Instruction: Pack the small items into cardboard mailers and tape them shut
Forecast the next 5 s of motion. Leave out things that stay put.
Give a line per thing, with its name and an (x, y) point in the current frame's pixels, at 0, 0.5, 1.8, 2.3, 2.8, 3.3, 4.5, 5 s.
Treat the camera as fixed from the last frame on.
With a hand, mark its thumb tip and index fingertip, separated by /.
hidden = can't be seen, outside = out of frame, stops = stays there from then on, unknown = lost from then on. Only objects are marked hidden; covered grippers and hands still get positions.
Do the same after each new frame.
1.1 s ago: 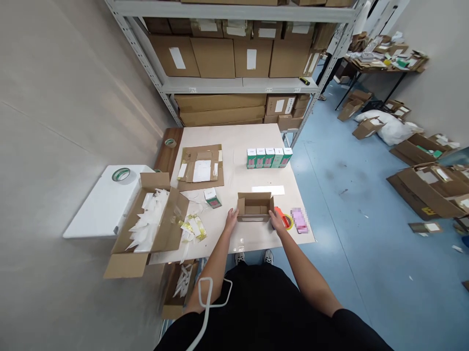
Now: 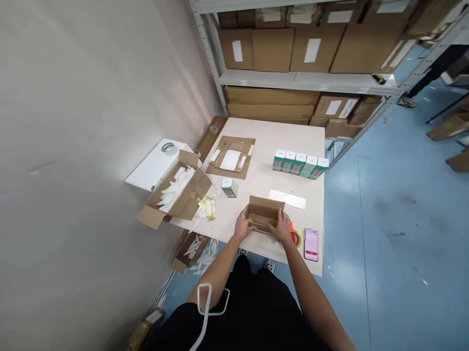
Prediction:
small cardboard mailer box: (264, 214) (222, 219) (174, 234) (194, 224) (240, 213) (252, 209) stops
green and white product carton: (229, 188) (229, 188) (229, 188) (229, 188) (229, 188) (229, 188) (220, 185) (256, 204)
bunch of white paper filler strips: hidden hidden (168, 202) (184, 195) (239, 217) (251, 209) (244, 205) hidden
left hand: (254, 228)/(253, 224) (221, 235)/(218, 234) (176, 251)/(173, 249) (194, 239)/(191, 238) (233, 227)/(232, 225) (244, 218)/(245, 211) (206, 180)/(205, 173) (236, 195)/(239, 189)
right hand: (269, 224)/(279, 208) (231, 210)/(235, 196) (174, 204)/(166, 203) (188, 198)/(179, 194) (251, 214)/(246, 211) (252, 206)/(254, 196) (222, 188)/(230, 185) (260, 209)/(271, 205)

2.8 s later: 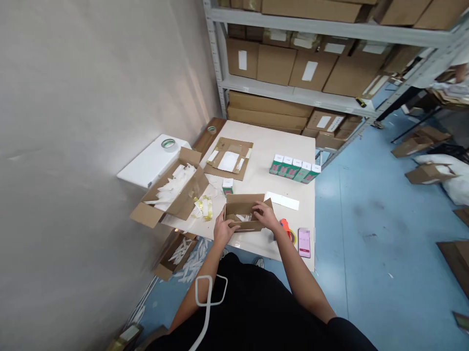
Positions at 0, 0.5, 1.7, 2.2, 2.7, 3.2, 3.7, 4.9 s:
small cardboard mailer box: (245, 212) (255, 209) (253, 208) (253, 208) (257, 208) (264, 213) (235, 217) (184, 226)
green and white product carton: (228, 186) (228, 186) (222, 185) (258, 204) (257, 210) (261, 213) (235, 219) (188, 227)
bunch of white paper filler strips: (244, 216) (255, 209) (247, 205) hidden hidden hidden hidden hidden
left hand: (236, 227)/(235, 224) (245, 218)/(245, 212) (210, 179)/(208, 172) (241, 195)/(242, 189) (246, 218)/(247, 206) (255, 224)/(254, 223) (232, 232)/(231, 230) (181, 241)/(183, 240)
right hand: (256, 213)/(251, 210) (256, 206)/(257, 196) (225, 188)/(232, 186) (265, 209)/(273, 205) (272, 215)/(278, 208) (276, 229)/(278, 217) (247, 218)/(245, 206) (162, 208)/(156, 208)

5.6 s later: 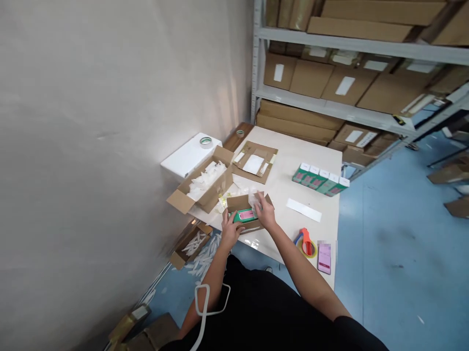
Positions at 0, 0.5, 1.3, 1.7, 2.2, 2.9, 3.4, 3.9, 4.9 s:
small cardboard mailer box: (246, 214) (278, 216) (278, 216) (276, 214) (278, 214) (276, 215) (276, 214) (277, 215) (274, 220)
orange and blue tape dispenser: (306, 243) (306, 243) (306, 243) (306, 243) (306, 243) (306, 243) (304, 238) (306, 227) (285, 218)
green and white product carton: (245, 215) (274, 217) (279, 216) (277, 215) hidden hidden hidden hidden hidden
bunch of white paper filler strips: (254, 200) (282, 217) (280, 215) (277, 213) hidden hidden hidden hidden hidden
left hand: (243, 226)/(242, 225) (268, 224)/(267, 224) (260, 219)/(265, 209) (259, 218)/(264, 213) (268, 209)/(273, 195) (265, 222)/(269, 211) (265, 221)/(267, 210) (264, 222)/(270, 212) unknown
right hand: (255, 205)/(254, 193) (290, 219)/(292, 208) (287, 231)/(302, 227) (277, 232)/(291, 224) (288, 225)/(296, 227) (300, 226)/(306, 224) (293, 238)/(302, 239) (299, 231)/(304, 228) (281, 225)/(281, 216)

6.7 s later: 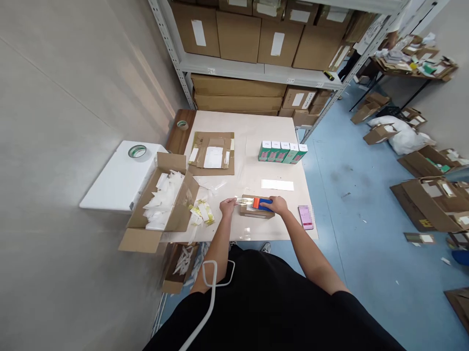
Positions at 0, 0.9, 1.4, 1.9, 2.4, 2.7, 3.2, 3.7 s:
small cardboard mailer box: (256, 209) (257, 208) (257, 207) (259, 205) (259, 205) (254, 205) (238, 203) (240, 203)
orange and blue tape dispenser: (262, 203) (257, 203) (258, 203) (284, 205) (290, 207) (283, 206) (242, 197) (240, 197)
left hand: (236, 198)/(237, 199) (240, 203)/(237, 205) (244, 201)/(245, 203) (244, 200)/(244, 201) (245, 200)/(245, 202) (240, 199)/(241, 201) (228, 190)/(229, 189) (231, 194)/(229, 191)
right hand: (261, 203)/(268, 205) (257, 203)/(266, 204) (257, 203)/(265, 202) (283, 205)/(290, 205) (291, 207)/(298, 208) (284, 206)/(291, 208) (244, 196)/(253, 198) (240, 197)/(248, 194)

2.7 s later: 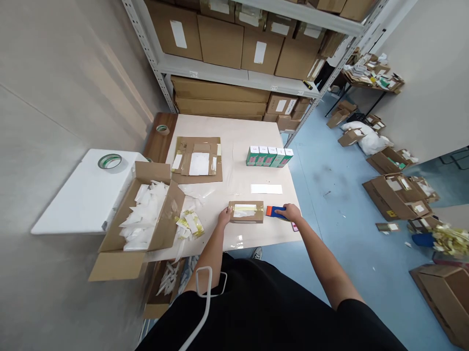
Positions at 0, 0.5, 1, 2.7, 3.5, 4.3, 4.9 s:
small cardboard mailer box: (246, 212) (230, 211) (232, 212) hidden (257, 215) (260, 214) (256, 214)
orange and blue tape dispenser: (275, 212) (234, 206) (232, 206) (244, 206) (258, 211) (292, 219) (286, 219)
left hand: (231, 207)/(232, 209) (218, 199)/(218, 197) (221, 202)/(220, 200) unknown
right hand: (276, 211)/(282, 213) (236, 204)/(245, 206) (231, 206)/(240, 201) (245, 206)/(252, 208) (257, 212)/(264, 210) (289, 219)/(297, 221) (286, 219)/(293, 221)

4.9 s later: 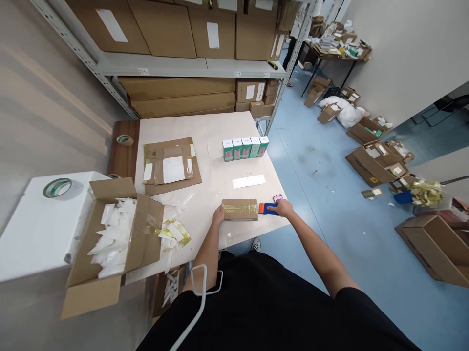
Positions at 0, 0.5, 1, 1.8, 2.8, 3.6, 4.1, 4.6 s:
small cardboard mailer box: (240, 210) (229, 209) (217, 213) (218, 212) (218, 212) (218, 212) (217, 193) (218, 191)
orange and blue tape dispenser: (267, 209) (244, 205) (213, 210) (244, 204) (258, 209) stops
left hand: (224, 203)/(226, 206) (214, 204)/(212, 202) (202, 205)/(202, 202) (203, 209)/(203, 205) (202, 208)/(202, 205) (205, 204)/(208, 201) (208, 204)/(209, 201) (223, 206)/(216, 198)
right hand: (268, 208)/(276, 209) (245, 205)/(253, 206) (211, 211)/(221, 205) (245, 204)/(253, 202) (257, 211)/(258, 207) (224, 202)/(232, 196) (231, 200)/(237, 191) (244, 185)/(247, 178)

